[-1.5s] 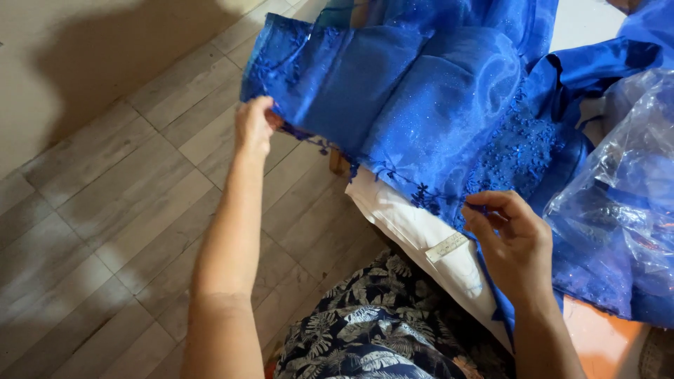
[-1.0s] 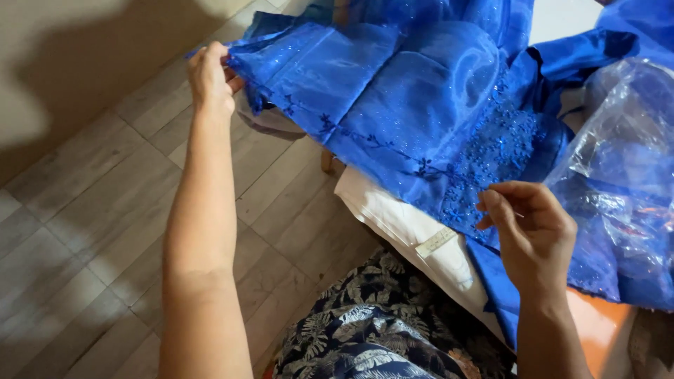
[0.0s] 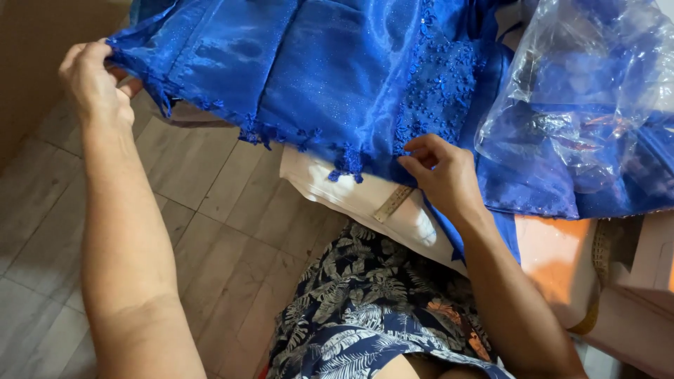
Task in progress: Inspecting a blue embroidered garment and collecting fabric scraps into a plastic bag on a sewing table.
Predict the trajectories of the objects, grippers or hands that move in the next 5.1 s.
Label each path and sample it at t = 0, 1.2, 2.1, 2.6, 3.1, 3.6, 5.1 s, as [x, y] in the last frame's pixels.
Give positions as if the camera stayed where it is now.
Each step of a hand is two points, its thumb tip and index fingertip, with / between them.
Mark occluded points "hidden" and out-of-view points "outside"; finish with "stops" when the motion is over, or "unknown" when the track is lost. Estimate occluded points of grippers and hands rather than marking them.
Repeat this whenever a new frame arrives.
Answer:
blue floral lace trim: [290, 135] [286, 139] [288, 138] [286, 142] [272, 147] [271, 144] [285, 129]
left hand: [108, 48]/[101, 52] [118, 44]/[107, 53] [115, 49]/[110, 52] [117, 49]/[113, 51] [110, 47]/[105, 50] [110, 43]/[112, 49] [117, 45]/[117, 52]
right hand: [403, 159]/[406, 150] [405, 157]/[407, 160] [414, 159]/[415, 155] [346, 203]/[340, 172] [348, 175]/[355, 156] [363, 160]/[373, 160] [373, 161]/[385, 164]

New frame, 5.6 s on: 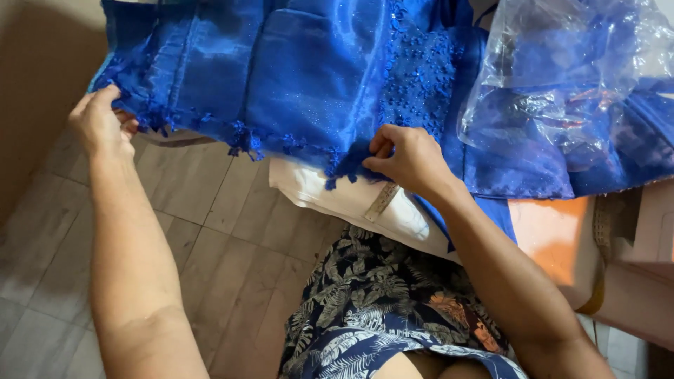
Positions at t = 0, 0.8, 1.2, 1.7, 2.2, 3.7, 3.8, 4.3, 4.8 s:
blue embroidered gown: [348, 79] [346, 81] [349, 83] [354, 61] stops
blue floral lace trim: [269, 139] [275, 147] [269, 153] [293, 143] [361, 111] stops
large clear plastic bag: [553, 79] [553, 79] [553, 79] [553, 79] [553, 79] [565, 83] [564, 85] [603, 83] [630, 96]
white plastic bag of blue scraps: [543, 1] [543, 1] [543, 1] [543, 1] [543, 1] [543, 1] [543, 1] [544, 12] outside
left hand: [116, 89]/[114, 94] [129, 93]/[127, 98] [130, 92]/[123, 94] [126, 79]/[128, 72] [385, 46]/[382, 31] [546, 49]/outside [534, 50]/outside [544, 69]/outside [593, 188]/outside
right hand: [367, 164]/[374, 155] [387, 159]/[371, 158] [353, 164]/[355, 140] [358, 145]/[363, 135] [452, 129]/[445, 118] [543, 40]/[539, 31] [529, 75]/[525, 64] [568, 31]/[563, 5] outside

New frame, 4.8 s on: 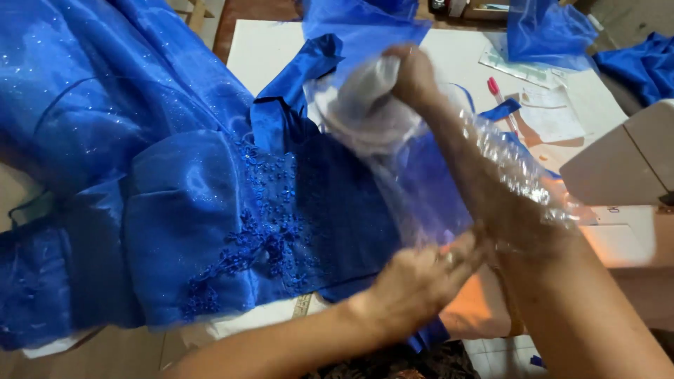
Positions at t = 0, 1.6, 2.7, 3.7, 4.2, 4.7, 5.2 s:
large clear plastic bag: [442, 168] [420, 117] [438, 177] stops
white plastic bag of blue scraps: [369, 95] [577, 93] [428, 292] [426, 323] [475, 342] [435, 289] [451, 290]
left hand: [446, 258]/[492, 238] [412, 173]/[413, 174] [352, 254]/[353, 261] [374, 368]/[367, 339] [411, 291]/[410, 295] [387, 316]/[371, 303] [402, 336]/[388, 251]
right hand: [392, 68]/[385, 53] [660, 36]/[641, 35] [504, 247]/[502, 253] [422, 314]/[433, 311] [477, 282]/[520, 305] [483, 313]/[490, 233] [486, 304]/[499, 253]

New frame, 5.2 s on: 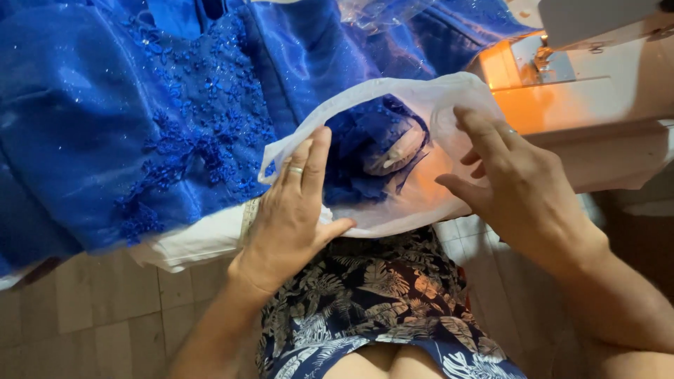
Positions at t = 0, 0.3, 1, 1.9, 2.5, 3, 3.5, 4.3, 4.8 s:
white plastic bag of blue scraps: [379, 153] [374, 154] [365, 148] [369, 151] [376, 157] [392, 156] [399, 136] [394, 137] [392, 151]
left hand: [356, 227]/[323, 132] [341, 216]/[327, 191] [347, 203]/[318, 129] [344, 150]/[348, 150] [338, 177]/[334, 142] [341, 184]/[339, 188] [394, 153]/[399, 146] [382, 169]/[378, 86] [390, 176]/[392, 178]
right hand: [442, 180]/[455, 118] [407, 173]/[422, 174] [399, 179]/[380, 111] [398, 190]/[398, 161] [440, 175]/[416, 165] [450, 141]/[451, 120] [392, 172]/[402, 122] [429, 190]/[396, 178] [423, 199]/[418, 183]

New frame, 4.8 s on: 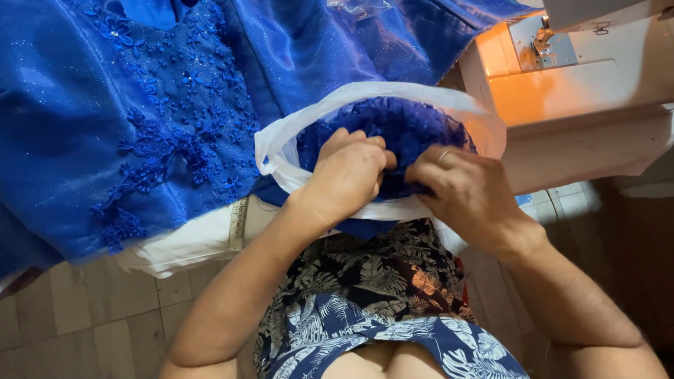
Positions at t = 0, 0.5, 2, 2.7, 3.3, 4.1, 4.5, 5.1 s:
white plastic bag of blue scraps: [384, 145] [398, 163] [388, 130] [378, 135] [395, 135] stops
small knotted plastic pouch: hidden hidden [416, 126] [409, 136] [339, 199] [333, 282] [330, 283] [325, 277]
left hand: [384, 171]/[386, 172] [356, 221]/[335, 221] [367, 190]/[378, 118] [362, 213]/[331, 161] [357, 232]/[332, 185] [323, 277]/[325, 270] [331, 273]/[324, 266] [327, 293]/[321, 292]
right hand: [418, 195]/[413, 179] [471, 152]/[468, 124] [414, 143]/[439, 117] [438, 135]/[444, 144] [378, 198]/[374, 196] [344, 274]/[337, 272] [344, 268]/[336, 267] [347, 294]/[350, 291]

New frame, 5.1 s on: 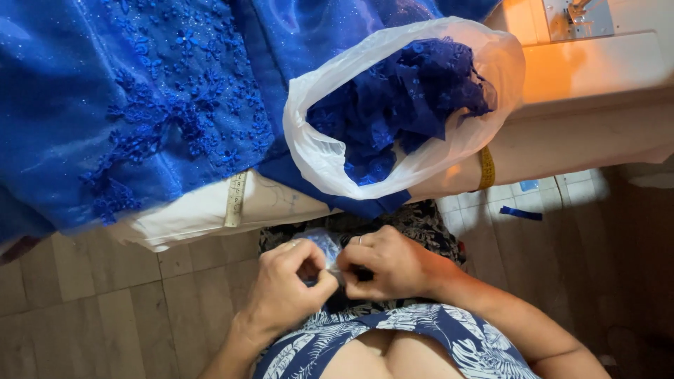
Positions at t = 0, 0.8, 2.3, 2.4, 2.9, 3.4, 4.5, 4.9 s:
small knotted plastic pouch: [321, 256] [320, 263] [277, 242] [260, 246] [221, 176] [207, 174] [204, 184] [204, 179]
left hand: [323, 272]/[316, 271] [294, 230]/[296, 226] [274, 269]/[266, 257] [254, 251]/[243, 254] [200, 174]/[196, 168] [169, 160]/[166, 180] [161, 148]/[155, 165] [162, 179]/[160, 197]
right hand: [344, 274]/[347, 271] [317, 249]/[313, 226] [290, 244]/[303, 235] [286, 238]/[286, 221] [244, 166]/[251, 137] [219, 151]/[207, 142] [218, 155]/[218, 135] [226, 135]/[208, 121]

